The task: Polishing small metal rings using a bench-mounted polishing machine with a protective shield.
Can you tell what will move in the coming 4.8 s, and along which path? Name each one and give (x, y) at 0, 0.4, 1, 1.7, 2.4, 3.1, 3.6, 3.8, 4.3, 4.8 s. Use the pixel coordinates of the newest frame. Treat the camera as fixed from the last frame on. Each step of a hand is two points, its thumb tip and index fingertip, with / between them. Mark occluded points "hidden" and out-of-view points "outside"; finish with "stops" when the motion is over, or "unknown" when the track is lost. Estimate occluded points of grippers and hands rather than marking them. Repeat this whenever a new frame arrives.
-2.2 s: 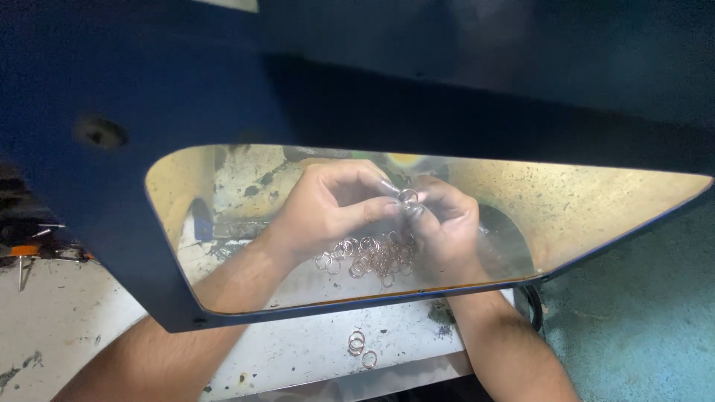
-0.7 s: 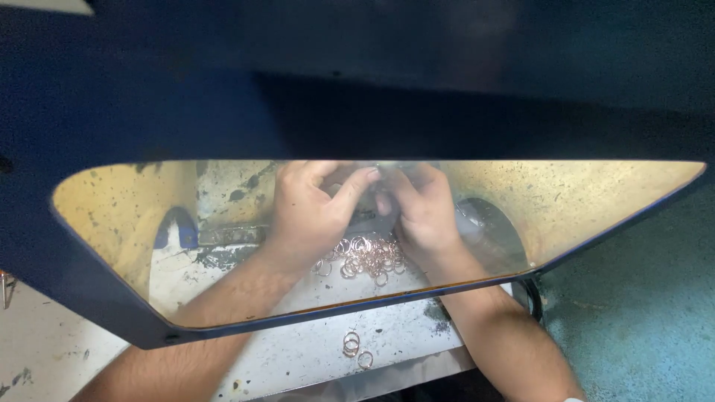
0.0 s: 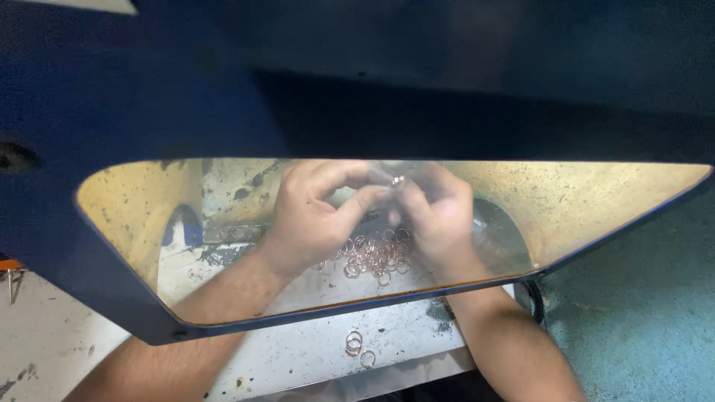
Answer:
small shiny metal ring: (398, 181) (379, 163) (377, 157) (402, 206) (380, 164) (401, 204) (394, 203) (393, 199) (387, 188) (395, 184)
left hand: (395, 187)/(396, 175) (379, 167)/(381, 159) (368, 163)/(368, 153) (391, 205)/(391, 201) (373, 165)/(375, 161) (392, 208)/(391, 203) (385, 201)/(385, 196) (387, 199)/(384, 185) (378, 188)/(379, 176) (386, 189)/(388, 172)
right hand: (394, 178)/(393, 191) (385, 163)/(386, 182) (382, 164)/(386, 188) (399, 203)/(407, 194) (387, 170)/(386, 180) (395, 212)/(401, 206) (393, 205)/(398, 201) (397, 198)/(400, 195) (383, 200)/(389, 193) (399, 192)/(398, 182)

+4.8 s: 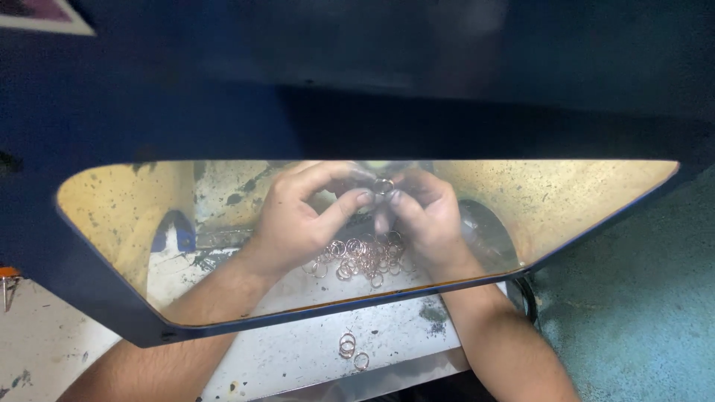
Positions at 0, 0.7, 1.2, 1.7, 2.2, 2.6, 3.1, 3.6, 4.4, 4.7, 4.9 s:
small shiny metal ring: (383, 186) (363, 164) (371, 168) (371, 173) (367, 173) (367, 166) (370, 169) (368, 179) (363, 163) (369, 180) (370, 173)
left hand: (374, 191)/(375, 174) (371, 173)/(373, 164) (376, 176)/(381, 166) (372, 188)/(376, 177) (364, 188)/(372, 172) (375, 177)/(376, 157) (374, 180)/(376, 170) (362, 194)/(358, 166) (364, 167)/(373, 165) (363, 191)/(367, 164) (367, 176)/(373, 158)
right hand: (387, 194)/(387, 184) (371, 168)/(374, 182) (378, 172)/(384, 186) (378, 184)/(380, 186) (369, 183)/(376, 191) (375, 169)/(374, 191) (367, 180)/(368, 188) (365, 184)/(371, 181) (371, 168)/(374, 175) (372, 182)/(385, 188) (373, 178)/(371, 179)

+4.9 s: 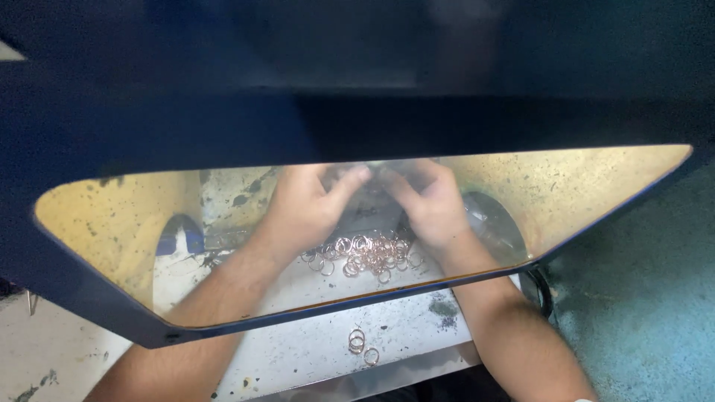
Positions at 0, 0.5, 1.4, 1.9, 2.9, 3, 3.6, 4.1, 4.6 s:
small shiny metal ring: (372, 168) (365, 170) (371, 167) (372, 175) (366, 157) (363, 160) (374, 192) (373, 194) (373, 185)
left hand: (369, 170)/(374, 151) (354, 177)/(356, 161) (373, 182)/(378, 162) (367, 184)/(369, 165) (368, 160)/(373, 165) (367, 168)/(369, 170) (373, 202)/(369, 191) (369, 203)/(367, 189) (370, 184)/(376, 174)
right hand: (375, 172)/(373, 173) (369, 177)/(376, 175) (372, 172)/(364, 170) (378, 177)/(382, 167) (374, 164)/(381, 184) (361, 169)/(372, 190) (381, 196)/(384, 189) (378, 194)/(380, 187) (374, 196)/(377, 189)

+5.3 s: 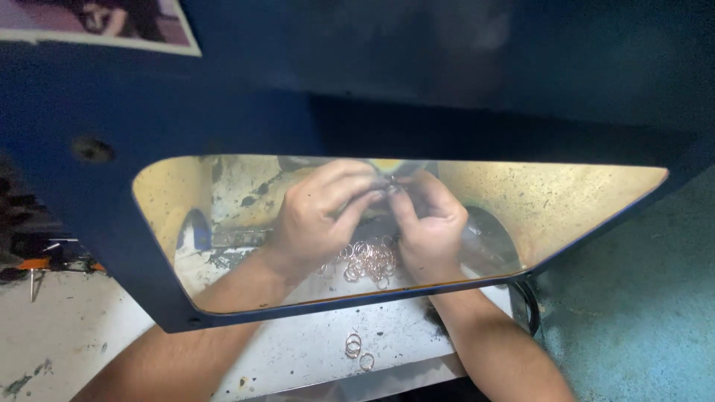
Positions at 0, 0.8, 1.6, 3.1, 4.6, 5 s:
left hand: (387, 186)/(388, 188) (384, 190)/(394, 188) (360, 177)/(377, 175) (384, 190)/(387, 193) stops

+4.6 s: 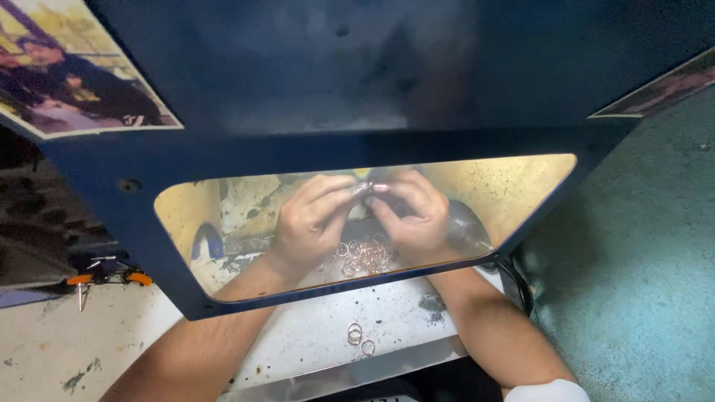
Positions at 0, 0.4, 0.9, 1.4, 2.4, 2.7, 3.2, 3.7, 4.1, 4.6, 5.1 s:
left hand: (362, 194)/(367, 195) (359, 192)/(363, 193) (361, 194)/(364, 194) (360, 192)/(364, 192) (360, 193)/(363, 194) (357, 191)/(359, 195) (357, 196)/(363, 185) (361, 197)/(367, 187) (359, 199)/(359, 187) (359, 187)/(363, 177) (352, 193)/(348, 183)
right hand: (363, 194)/(370, 190) (371, 186)/(373, 186) (368, 188)/(373, 190) (366, 186)/(371, 187) (371, 189)/(376, 189) (378, 184)/(383, 186) (380, 183)/(384, 182) (392, 183)/(394, 180) (397, 183)/(398, 180) (384, 171)/(383, 190) (371, 190)/(372, 185)

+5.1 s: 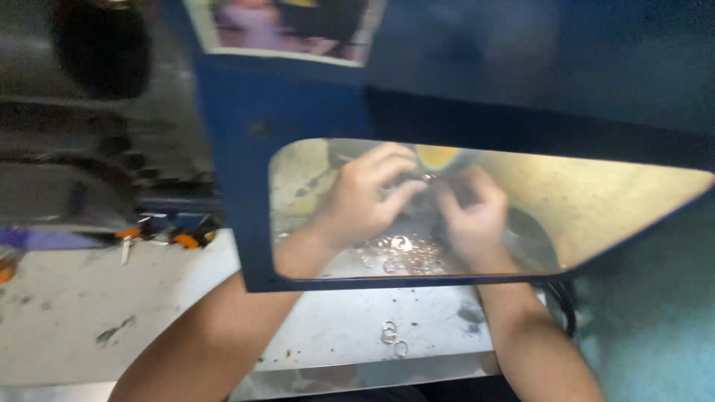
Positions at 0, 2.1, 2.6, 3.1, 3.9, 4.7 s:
small shiny metal ring: (400, 349) (424, 348) (427, 176) (413, 164) (396, 146) (414, 172)
green polishing compound bar: hidden (425, 196) (430, 192) (434, 187) (431, 173) hidden
left hand: (423, 185)/(420, 173) (417, 154)/(402, 163) (427, 188)/(423, 173) (421, 174)/(413, 165) (404, 159)/(395, 135) (418, 187)/(414, 162)
right hand: (434, 185)/(436, 180) (424, 344)/(436, 342) (421, 176)/(427, 167) (418, 197)/(421, 173) (419, 182)/(430, 170) (412, 196)/(415, 178)

